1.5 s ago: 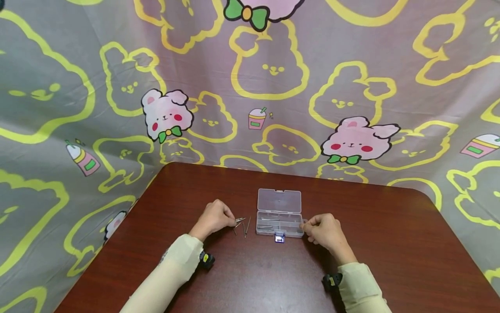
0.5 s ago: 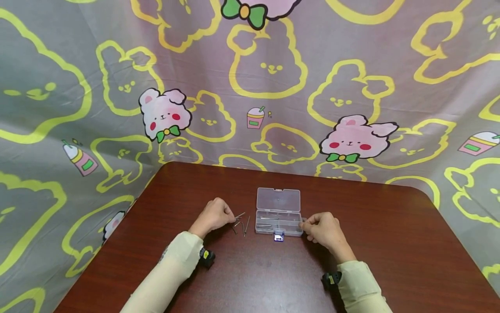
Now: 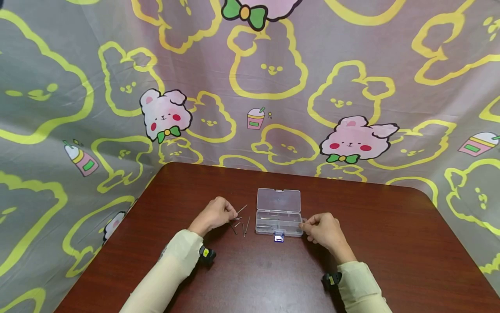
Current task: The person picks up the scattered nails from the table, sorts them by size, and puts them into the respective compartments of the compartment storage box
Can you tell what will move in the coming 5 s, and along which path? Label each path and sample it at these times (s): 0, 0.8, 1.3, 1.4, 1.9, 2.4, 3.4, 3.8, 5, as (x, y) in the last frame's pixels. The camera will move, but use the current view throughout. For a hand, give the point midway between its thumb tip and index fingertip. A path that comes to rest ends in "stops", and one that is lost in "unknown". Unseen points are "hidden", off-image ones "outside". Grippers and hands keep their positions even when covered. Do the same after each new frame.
long silver nail: (241, 210) (250, 205) (255, 207) (255, 206) (260, 208) (263, 212) (269, 211) (272, 212) (269, 217)
left hand: (235, 216) (243, 211) (248, 211) (249, 211) (253, 212) (257, 214) (264, 213) (267, 213) (255, 219)

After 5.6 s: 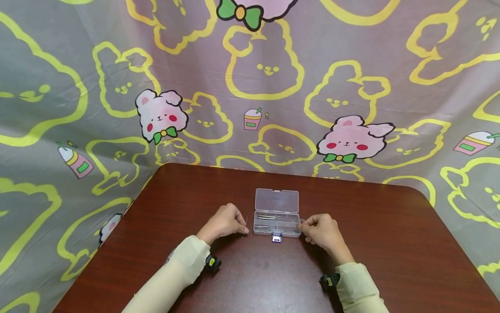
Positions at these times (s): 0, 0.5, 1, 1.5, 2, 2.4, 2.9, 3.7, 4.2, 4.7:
long silver nail: (246, 223) (245, 225) (245, 224) (248, 220) (245, 213) (245, 211) (247, 212) (257, 211) (263, 213) (267, 215)
left hand: (246, 231) (243, 236) (244, 234) (240, 230) (236, 218) (236, 214) (239, 211) (249, 211) (256, 213) (260, 214)

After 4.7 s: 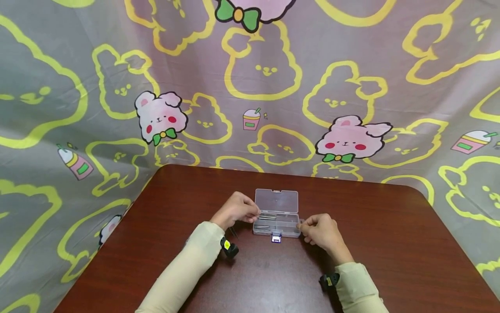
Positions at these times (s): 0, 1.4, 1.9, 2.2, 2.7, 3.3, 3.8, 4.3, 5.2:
left hand: (260, 214) (256, 212) (248, 213) (245, 214) (239, 214) (229, 217) (226, 222) (226, 229) (223, 231)

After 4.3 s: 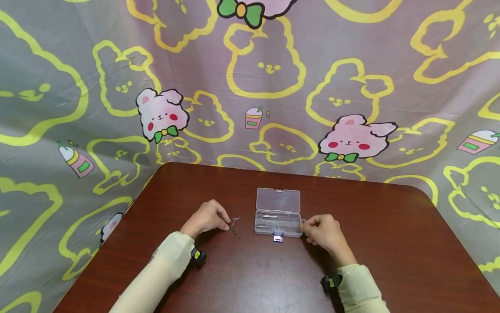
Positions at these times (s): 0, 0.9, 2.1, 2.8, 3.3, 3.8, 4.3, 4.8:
medium silver nail: (234, 229) (232, 228) (241, 217) (250, 216) (258, 218) (264, 220) (266, 225) (265, 226)
left hand: (228, 228) (224, 230) (235, 219) (244, 217) (252, 219) (257, 221) (260, 221) (257, 218)

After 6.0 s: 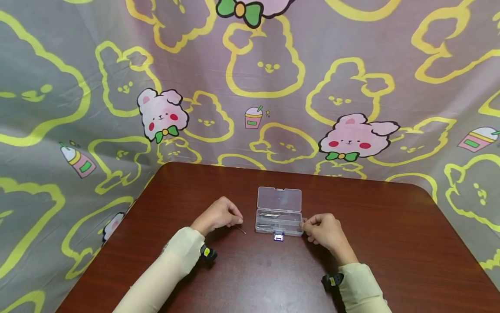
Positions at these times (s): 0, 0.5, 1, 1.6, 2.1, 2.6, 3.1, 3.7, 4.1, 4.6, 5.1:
medium silver nail: (241, 230) (241, 230) (240, 230) (242, 225) (245, 221) (248, 218) (254, 217) (261, 220) (266, 222) (267, 225) (267, 227)
left hand: (241, 222) (236, 226) (235, 227) (235, 225) (238, 221) (241, 219) (247, 219) (255, 222) (260, 224) stops

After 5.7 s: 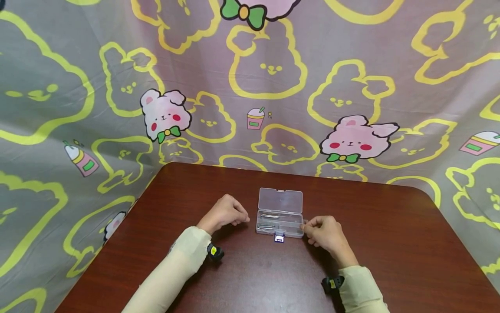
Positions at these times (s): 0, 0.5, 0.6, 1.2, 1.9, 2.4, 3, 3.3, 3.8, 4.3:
short silver nail: hidden hidden (238, 218) (238, 218) (238, 219) (238, 219) (243, 216) (248, 215) (257, 216) (266, 219)
left hand: (247, 220) (239, 221) (237, 223) (233, 225) (229, 227) (233, 226) (240, 220) (245, 218) (254, 219) (263, 222)

